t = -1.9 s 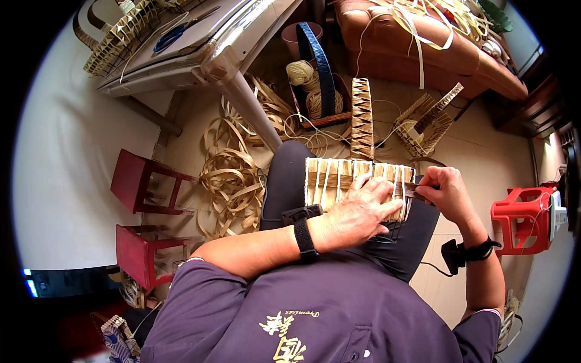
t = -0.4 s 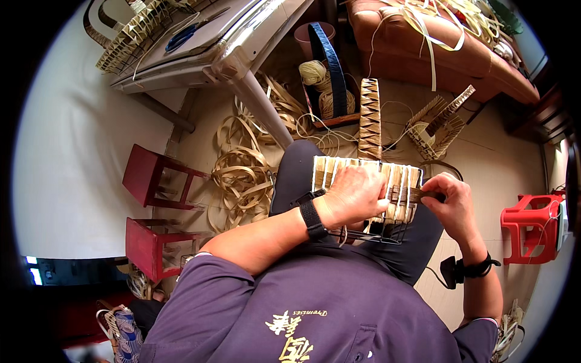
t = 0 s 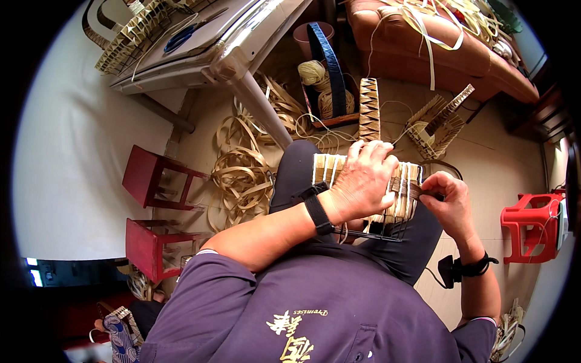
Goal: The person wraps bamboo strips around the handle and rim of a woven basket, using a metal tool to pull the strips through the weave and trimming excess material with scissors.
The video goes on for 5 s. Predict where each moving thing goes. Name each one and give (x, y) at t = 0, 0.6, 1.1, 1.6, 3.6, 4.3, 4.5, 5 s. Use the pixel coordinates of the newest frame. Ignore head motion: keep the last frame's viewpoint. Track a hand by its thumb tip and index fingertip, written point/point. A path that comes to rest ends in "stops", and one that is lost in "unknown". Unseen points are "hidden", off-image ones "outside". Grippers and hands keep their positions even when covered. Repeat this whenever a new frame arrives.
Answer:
woven wire-frame basket with handle: (367, 191) (365, 194) (367, 201) (366, 203) (365, 195) stops
dark brown strip: (410, 190) (405, 186) (403, 189) (402, 190) (396, 186) (384, 185) (384, 188) (390, 185)
left hand: (398, 199)/(400, 170) (389, 189)/(399, 175) (395, 187)/(397, 183) (396, 188)/(399, 183) (379, 192)/(375, 188) (380, 193)/(377, 190) (380, 194)/(377, 192) (372, 191)/(373, 178)
right hand: (429, 201)/(432, 193) (426, 200)/(427, 192) (423, 201)/(423, 190) (425, 199)/(426, 191) (420, 190)/(426, 190) (399, 207)/(386, 187) (403, 211)/(395, 192) (419, 201)/(415, 171)

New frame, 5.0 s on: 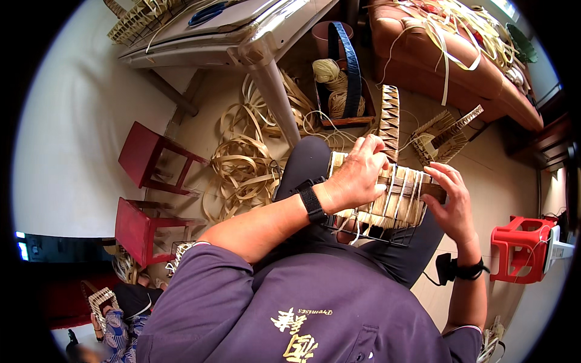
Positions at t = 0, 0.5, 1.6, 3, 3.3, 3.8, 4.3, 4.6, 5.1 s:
woven wire-frame basket with handle: (379, 195) (380, 194) (379, 194) (380, 194) (386, 191) (390, 191) (384, 190) (382, 190) (369, 192)
dark brown strip: (407, 186) (402, 185) (401, 186) (406, 189) (403, 186) (403, 186) (380, 182) (378, 182) (373, 177)
left hand: (388, 190)/(390, 178) (393, 189)/(388, 183) (391, 192)/(391, 182) (391, 200)/(390, 190) (396, 192)/(395, 186) (393, 191)/(391, 185) (353, 179)/(350, 174) (351, 179)/(348, 174) (348, 180)/(352, 175)
right hand: (433, 204)/(432, 175) (430, 207)/(429, 178) (429, 205)/(430, 174) (431, 207)/(432, 179) (437, 206)/(439, 177) (440, 199)/(440, 167) (437, 204)/(431, 175) (434, 207)/(428, 180) (417, 185)/(417, 163)

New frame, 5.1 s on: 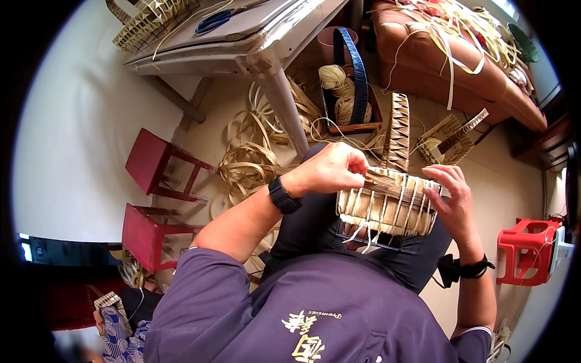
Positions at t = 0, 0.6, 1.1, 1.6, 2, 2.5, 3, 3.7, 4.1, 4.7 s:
woven wire-frame basket with handle: (387, 201) (371, 212) (368, 219) (364, 216) (359, 228) (397, 215) stops
blue-handled scissors: (224, 15) (224, 15) (224, 15) (224, 15) (240, 16) (233, 2) (428, 225) (431, 260) (434, 242) (406, 223)
dark brown strip: (386, 185) (381, 190) (393, 192) (379, 183) (379, 183) (379, 183) (379, 183) (387, 182) (396, 180) (388, 170)
left hand: (367, 190)/(370, 185) (368, 194)/(371, 185) (383, 193)/(386, 190) (314, 127)/(306, 106) (236, 32)/(216, 24) (236, 17)/(222, 25) (417, 280)/(423, 242) (390, 201)/(384, 190) (402, 190)/(397, 191) (395, 192)/(396, 196)
right hand: (432, 195)/(432, 174) (377, 190)/(379, 185) (394, 198)/(396, 192) (442, 214)/(437, 206) (442, 232)/(434, 225) (417, 245)/(407, 229) (417, 244)/(423, 207) (436, 284)/(432, 259) (448, 264)/(424, 253) (435, 220)/(394, 232)

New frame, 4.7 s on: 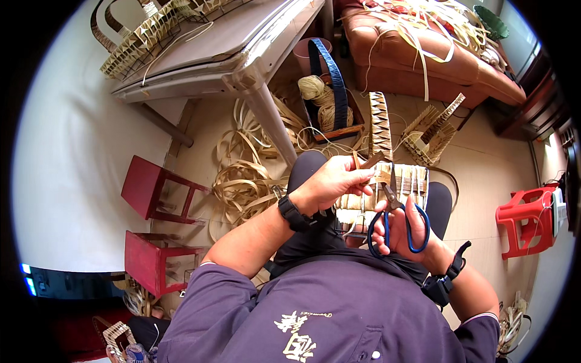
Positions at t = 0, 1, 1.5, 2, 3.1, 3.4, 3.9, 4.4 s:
blue-handled scissors: (396, 209) (413, 208) (429, 207) (364, 167) (211, 42) stops
dark brown strip: (372, 163) (299, 172) hidden hidden hidden hidden hidden hidden
left hand: (378, 177)/(380, 182) (300, 188)/(301, 187) (291, 233)/(294, 195) (368, 179)/(380, 159) (243, 147)/(249, 142) (269, 153)/(269, 150) (279, 151)/(275, 151) (280, 153)/(278, 154)
right hand: (419, 197)/(383, 215) (422, 202)/(400, 216) (416, 230)/(421, 194) (376, 221)/(366, 157) (468, 217)/(471, 205) (457, 214)/(459, 202) (436, 201)/(440, 191) (427, 188)/(431, 178)

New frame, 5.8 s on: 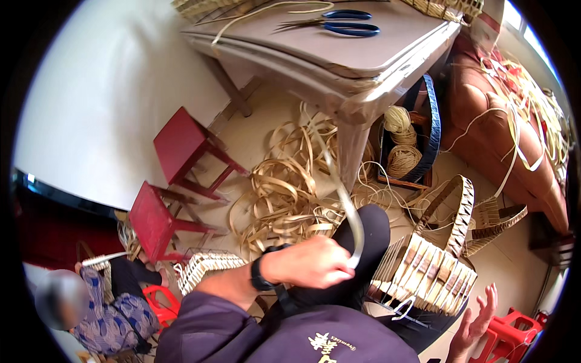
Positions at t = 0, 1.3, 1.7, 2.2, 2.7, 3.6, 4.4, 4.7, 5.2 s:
long pale bamboo strip: (350, 218) outside (386, 355) (385, 349) (406, 362) (448, 319) (457, 294) (455, 295) (455, 299)
left hand: (360, 277)/(363, 268) outside (374, 313)/(364, 297) (368, 356)/(375, 343) (336, 327)/(339, 320) (443, 306)/(439, 296) (452, 292)/(456, 282) (450, 295)/(453, 286) (450, 291)/(458, 280)
right hand: (464, 315)/(483, 294) outside/(463, 346) outside/(459, 347) outside/(409, 354) outside/(472, 356) (469, 313)/(472, 301) (467, 296)/(472, 284) (463, 299)/(469, 284) (464, 304)/(468, 292)

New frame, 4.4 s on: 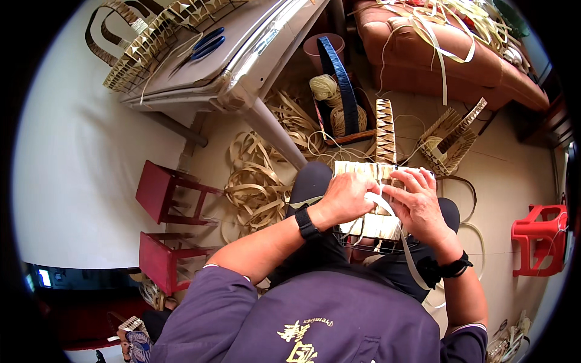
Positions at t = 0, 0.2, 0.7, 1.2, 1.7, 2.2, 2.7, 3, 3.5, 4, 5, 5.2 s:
woven wire-frame basket with handle: (381, 203) (378, 207) (376, 210) (384, 206) (383, 207) (370, 214) (371, 217) (373, 209) (370, 209) (358, 212) (358, 196) (361, 194)
long pale bamboo strip: (389, 209) (386, 211) (385, 214) (393, 228) (389, 229) (383, 252) (392, 248) (388, 243) (384, 238) (353, 262) (352, 247) (361, 241)
left hand: (379, 209)/(382, 198) (377, 212)/(379, 202) (372, 208)/(375, 194) (379, 206)/(379, 188) (371, 203)/(374, 187) (345, 234)/(360, 230) (363, 225)/(371, 221) (368, 226)/(375, 217) (363, 223)/(371, 216) (349, 245)/(353, 238) (347, 228)/(353, 218) (352, 224)/(356, 214)
right hand: (399, 206)/(394, 191) (397, 211)/(390, 192) (397, 215)/(390, 200) (441, 210)/(440, 188) (431, 212)/(430, 199) (407, 277)/(406, 272) (421, 194)/(420, 186) (427, 189)/(422, 185) (424, 186)/(419, 179) (365, 258)/(351, 239) (353, 234)/(350, 223) (360, 228)/(355, 215)

